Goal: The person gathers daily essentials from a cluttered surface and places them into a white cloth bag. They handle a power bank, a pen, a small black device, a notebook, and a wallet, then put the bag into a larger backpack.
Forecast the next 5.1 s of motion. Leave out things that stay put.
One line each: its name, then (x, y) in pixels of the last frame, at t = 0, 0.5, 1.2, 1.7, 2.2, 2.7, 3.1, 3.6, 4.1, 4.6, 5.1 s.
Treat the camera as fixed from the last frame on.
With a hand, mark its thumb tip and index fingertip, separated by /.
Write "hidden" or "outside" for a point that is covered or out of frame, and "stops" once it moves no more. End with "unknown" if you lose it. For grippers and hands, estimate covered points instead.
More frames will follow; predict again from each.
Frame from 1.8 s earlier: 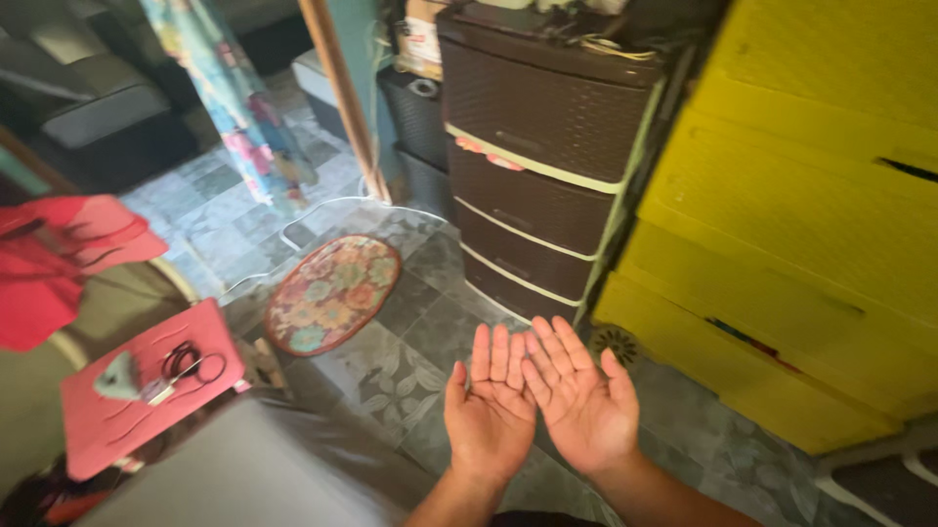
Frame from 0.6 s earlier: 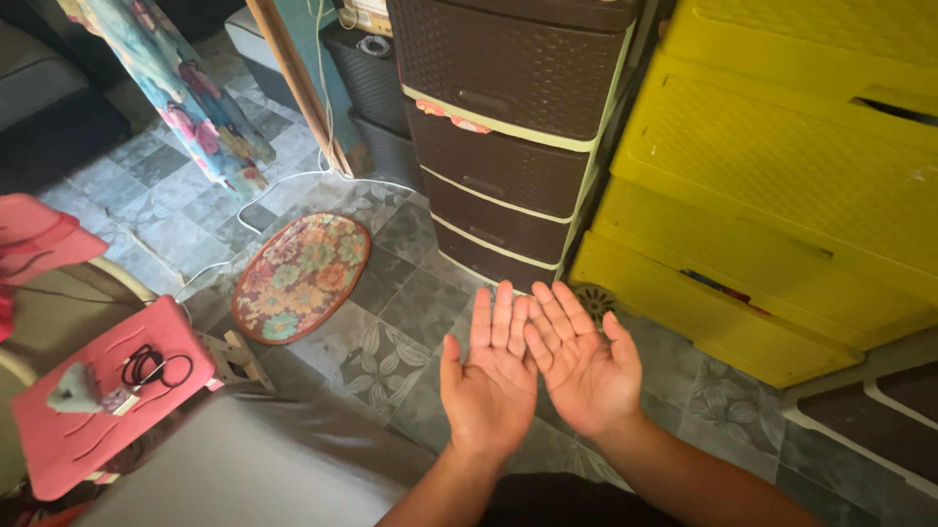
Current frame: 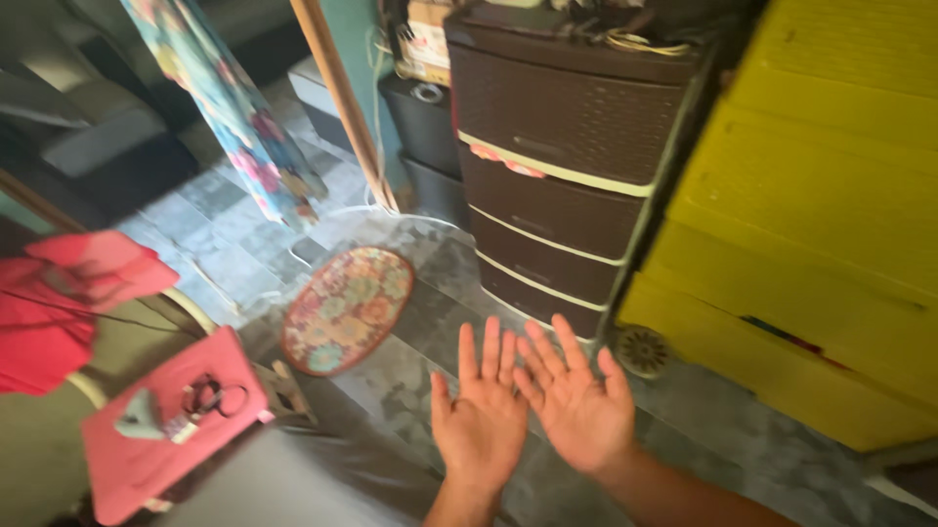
left hand: (434, 372)/(468, 325) (360, 359)/(389, 316) (533, 196)/(569, 199) (501, 152)/(532, 153) (552, 7)/(578, 9) outside outside outside outside outside outside
right hand: (606, 351)/(553, 319) (509, 330)/(467, 311) (603, 197)/(581, 196) (589, 147)/(572, 145) (630, 2)/outside outside outside outside outside outside outside

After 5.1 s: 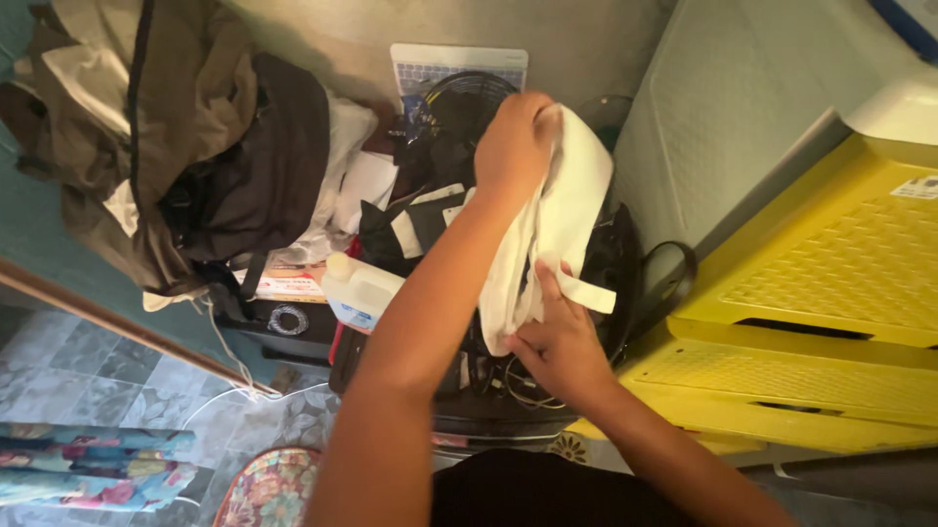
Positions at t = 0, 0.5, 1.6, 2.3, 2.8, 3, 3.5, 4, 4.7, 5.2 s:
white cloth tote bag: (545, 227) (582, 239) (559, 328) outside outside outside outside outside outside outside
blue record notebook: hidden (558, 245) hidden (373, 526) outside outside (477, 480) (500, 359) (516, 399) (516, 399)
left hand: (556, 119)/(544, 99) (525, 189)/(545, 170) unknown
right hand: (513, 344)/(524, 341) (600, 313)/(595, 303) (647, 334)/(624, 320) outside/(400, 452) outside/(461, 506) outside outside/(388, 518) (603, 302)/(616, 238) (488, 359)/(488, 327) (419, 526)/(409, 491)

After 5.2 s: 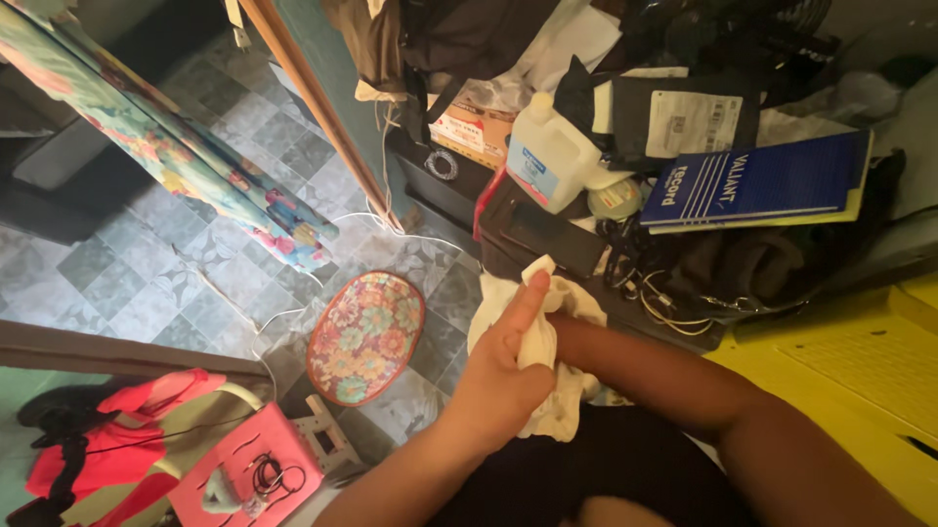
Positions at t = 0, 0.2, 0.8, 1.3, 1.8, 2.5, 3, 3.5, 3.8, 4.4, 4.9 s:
white cloth tote bag: (539, 348) (549, 348) (558, 345) (537, 323) (547, 296) (539, 297) (536, 339) (542, 335) (512, 315) (521, 322) (541, 343)
silver handheld fan with pink ring: hidden hidden hidden (598, 291) (756, 77) (662, 130) stops
smartwatch with pale strap: hidden hidden hidden hidden hidden hidden hidden hidden (579, 248) (630, 243) (630, 243)
left hand: (546, 376)/(545, 277) (552, 375)/(553, 279) (559, 361)/(562, 272) (529, 317)/(518, 232) (541, 299)/(527, 217) (538, 303)/(521, 216) (591, 376)/(609, 275) (548, 345)/(551, 263) (517, 321)/(513, 242) (547, 332)/(551, 251) (581, 371)/(607, 302)
right hand: (500, 342)/(498, 316) (506, 352)/(500, 326) (519, 359)/(508, 328) (630, 309)/(606, 280) (802, 69)/(794, 60) (662, 179)/(651, 170) (498, 326)/(483, 318) (500, 339)/(486, 327) (609, 270)/(599, 262) (537, 308)/(533, 295) (505, 324)/(503, 306)

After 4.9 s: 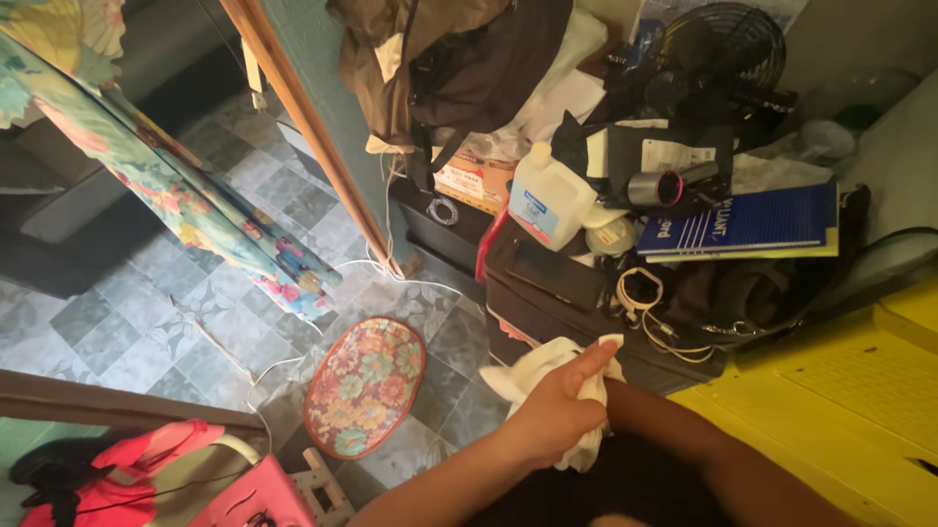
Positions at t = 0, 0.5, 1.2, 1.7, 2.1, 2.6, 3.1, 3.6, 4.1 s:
white cloth tote bag: (554, 388) (537, 366) (530, 355) (533, 368) (553, 407) (566, 409) (538, 406) (556, 405) (537, 391)
left hand: (595, 415)/(616, 348) (558, 376)/(554, 298) (527, 363)/(519, 277) (586, 407)/(590, 316) (616, 451)/(643, 369) (608, 452)/(641, 382) (638, 477)/(700, 432) (618, 442)/(660, 400) (518, 374)/(534, 357)
right hand: (514, 371)/(511, 353) (528, 368)/(525, 340) (592, 292)/(574, 271) (540, 374)/(527, 362) (531, 389)/(522, 372) (544, 407)/(535, 383) (543, 416)/(535, 385) (540, 416)/(532, 380) (569, 429)/(552, 392)

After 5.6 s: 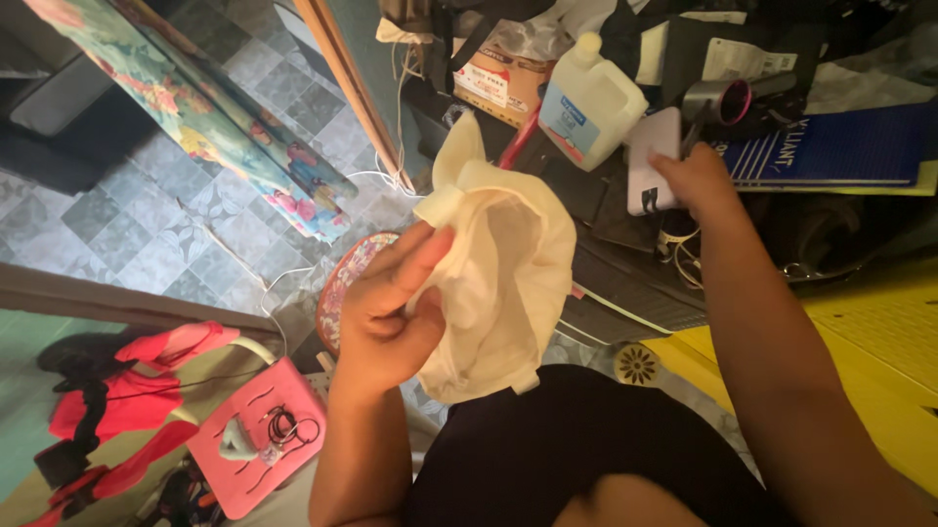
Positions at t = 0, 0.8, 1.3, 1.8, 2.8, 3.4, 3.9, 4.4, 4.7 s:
white cloth tote bag: (495, 278) (574, 239) (578, 242) (579, 214) (585, 243) (598, 247) (626, 250) (617, 255) (626, 263)
pale pink power bank: (654, 161) (666, 159) (697, 164) (692, 181) (594, 271) hidden hidden hidden hidden
gray pen with black cap: hidden hidden (754, 152) (757, 142) (586, 205) (596, 189) (725, 151) (685, 214) (741, 194)
slim dark pen: hidden hidden hidden hidden hidden hidden (713, 207) (667, 250) hidden
left hand: (430, 301)/(445, 237) (555, 236)/(546, 160) (560, 231)/(561, 165) (556, 230)/(562, 136) (577, 276)/(576, 173) (573, 268)/(563, 158) (608, 261)/(593, 156) (608, 268)/(595, 164) (602, 281)/(599, 174)
right hand: (653, 155)/(675, 160) (685, 156)/(682, 155) (714, 162)/(716, 147) (719, 176)/(711, 148) (589, 232)/(567, 199) (612, 220)/(587, 220) (763, 140)/(711, 119) (705, 201)/(701, 190) (761, 193)/(751, 182)

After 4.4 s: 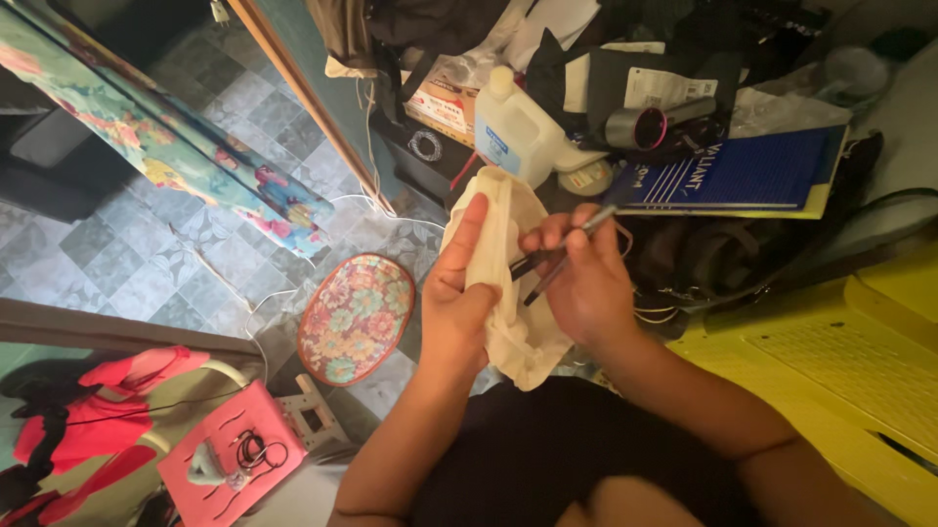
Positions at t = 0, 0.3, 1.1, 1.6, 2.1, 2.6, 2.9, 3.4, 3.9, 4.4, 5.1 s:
white cloth tote bag: (506, 281) (513, 288) (491, 293) (490, 294) (487, 302) (495, 302) (499, 316) (449, 308) (440, 316) (504, 336) (507, 334)
dark brown wallet: (560, 221) (560, 221) (560, 221) (560, 221) (560, 221) (560, 221) (560, 221) (560, 221) (560, 221) (554, 260) (574, 287)
gray pen with black cap: (564, 242) (611, 223) (501, 269) (493, 272) (496, 283) (500, 293) hidden hidden hidden hidden hidden
slim dark pen: (551, 275) hidden hidden (593, 213) hidden hidden hidden hidden hidden hidden hidden
left hand: (497, 293)/(483, 198) (491, 305)/(485, 207) (459, 306)/(464, 208) (440, 303)/(455, 205) (453, 312)/(469, 213) (438, 321)/(460, 220) (470, 333)/(498, 234) (396, 337)/(389, 235) (404, 339)/(397, 241) (483, 294)/(498, 255) (511, 314)/(501, 254)
right hand: (579, 229)/(578, 220) (626, 222)/(619, 211) (530, 271)/(545, 218) (599, 215)/(600, 186) (522, 300)/(504, 304) (545, 262)/(546, 237) (505, 274)/(502, 257) (564, 228)/(559, 202) (553, 269)/(545, 220) (575, 304)/(559, 295) (595, 308)/(593, 239)

